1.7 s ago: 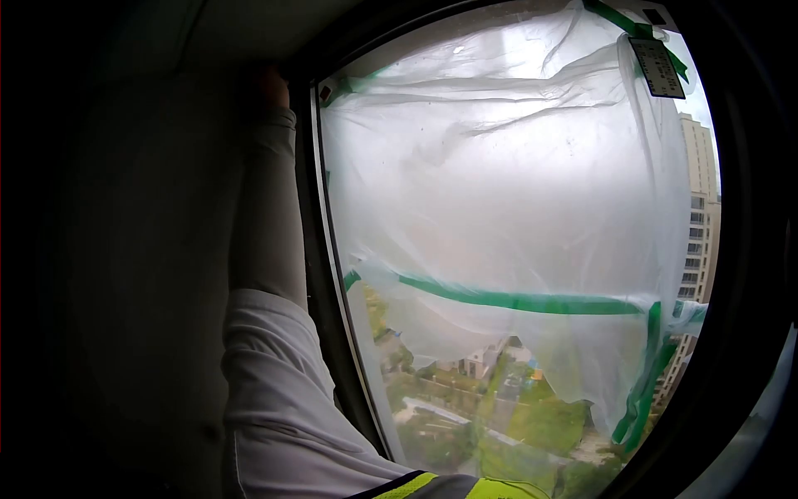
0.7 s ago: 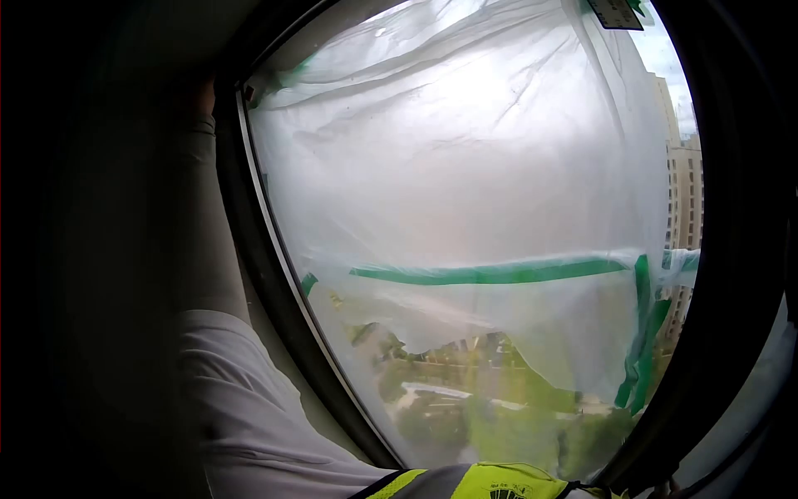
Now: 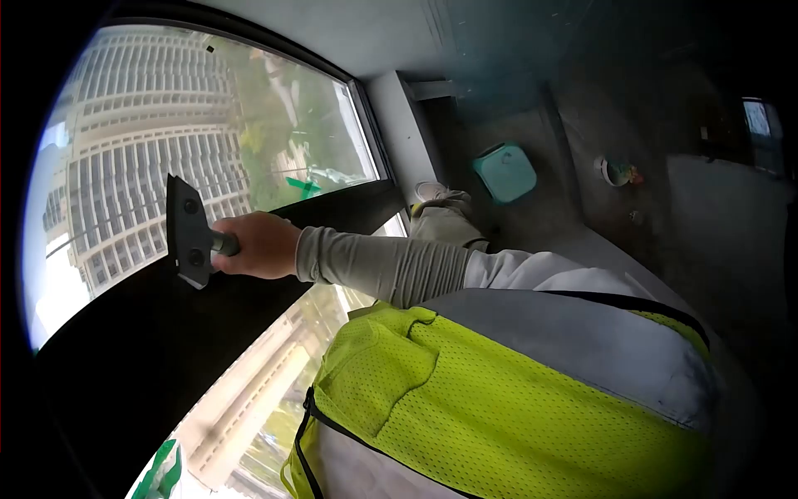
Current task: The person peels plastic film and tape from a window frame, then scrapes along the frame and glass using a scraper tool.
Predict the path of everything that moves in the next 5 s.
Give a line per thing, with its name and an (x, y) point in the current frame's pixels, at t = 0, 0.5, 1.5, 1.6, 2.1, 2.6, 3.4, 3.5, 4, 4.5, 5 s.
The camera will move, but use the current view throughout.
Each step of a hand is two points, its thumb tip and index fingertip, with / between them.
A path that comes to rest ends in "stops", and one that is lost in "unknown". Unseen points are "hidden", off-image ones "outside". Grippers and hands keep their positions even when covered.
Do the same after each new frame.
grey-handled scraper: (214, 240) (213, 251) (227, 235) (229, 236) (399, 107) hidden hidden hidden hidden (561, 69) (579, 76)
black-framed casement window sash with handle: (181, 156) (181, 156) (181, 156) (181, 156) (181, 156) (93, 143) (99, 140) (101, 144) (107, 145) (126, 134) (190, 118)
left hand: (258, 462)/(253, 443) (303, 447)/(313, 430) (430, 291)/(420, 293) (416, 285)/(403, 287) (297, 230)/(264, 258) (219, 237)/(228, 229) (185, 257)/(198, 233) (181, 253)/(197, 234) (179, 258)/(186, 245) (179, 264)/(179, 256) (179, 260)/(180, 247)
right hand: (219, 267)/(222, 248) (217, 273)/(218, 254) (222, 269)/(221, 254) (222, 270)/(221, 255) (400, 130)/(403, 119) (495, 88)/(498, 80) (520, 83)/(525, 74) (528, 85)/(531, 76) (543, 80)/(547, 70) (552, 81)/(558, 77) (571, 89)/(574, 83)

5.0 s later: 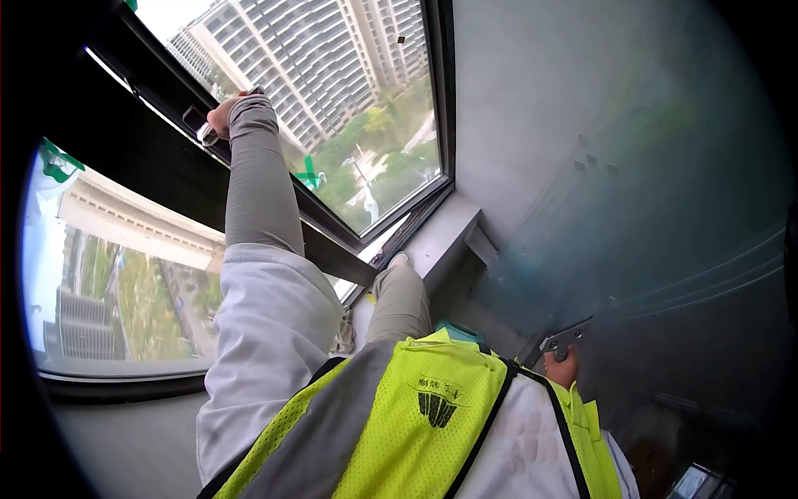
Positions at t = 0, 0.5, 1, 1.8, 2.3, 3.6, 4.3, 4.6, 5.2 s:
grey-handled scraper: (561, 352) (529, 317) (459, 54) (436, 214) (458, 215) outside outside outside outside
black-framed casement window sash with handle: (339, 62) (313, 30) outside stops
left hand: (221, 115)/(232, 110) (212, 110)/(228, 108) (134, 77)/(123, 62) (133, 68)/(117, 80) (152, 68)/(117, 94) (152, 107)/(132, 114) (150, 89)/(128, 101) (150, 91)/(126, 103) (148, 95)/(126, 106)
right hand: (544, 354)/(552, 352) (517, 326)/(529, 317) (458, 44)/(448, 50) (426, 220)/(432, 209) (447, 212)/(451, 209) outside outside outside outside

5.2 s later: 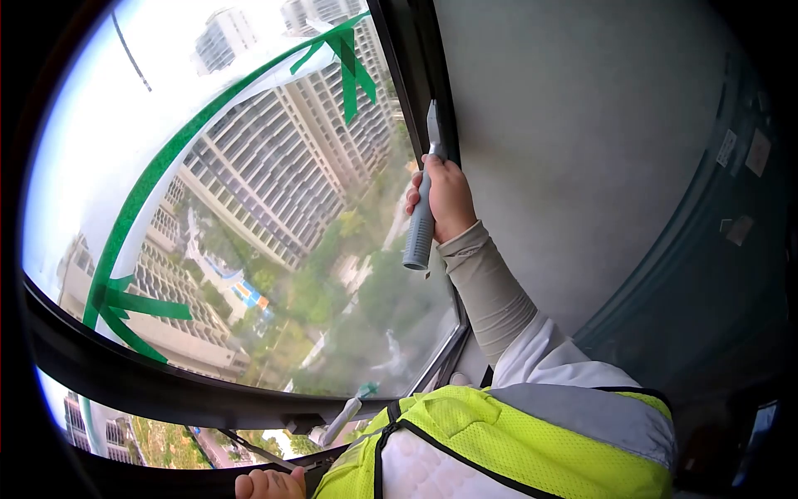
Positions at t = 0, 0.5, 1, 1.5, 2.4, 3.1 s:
grey-handled scraper: (426, 187) (425, 186) (434, 181) (437, 206) stops
right hand: (430, 155)/(420, 161) (430, 157)/(421, 161) (448, 151)/(430, 151) (440, 179)/(429, 182) (446, 174)/(433, 174) (443, 172)/(431, 175)

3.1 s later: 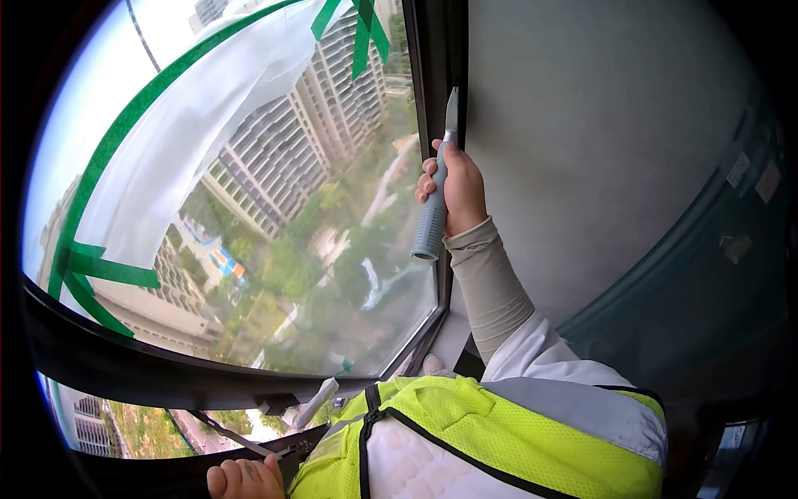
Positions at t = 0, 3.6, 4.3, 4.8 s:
grey-handled scraper: (439, 175) hidden hidden (356, 393)

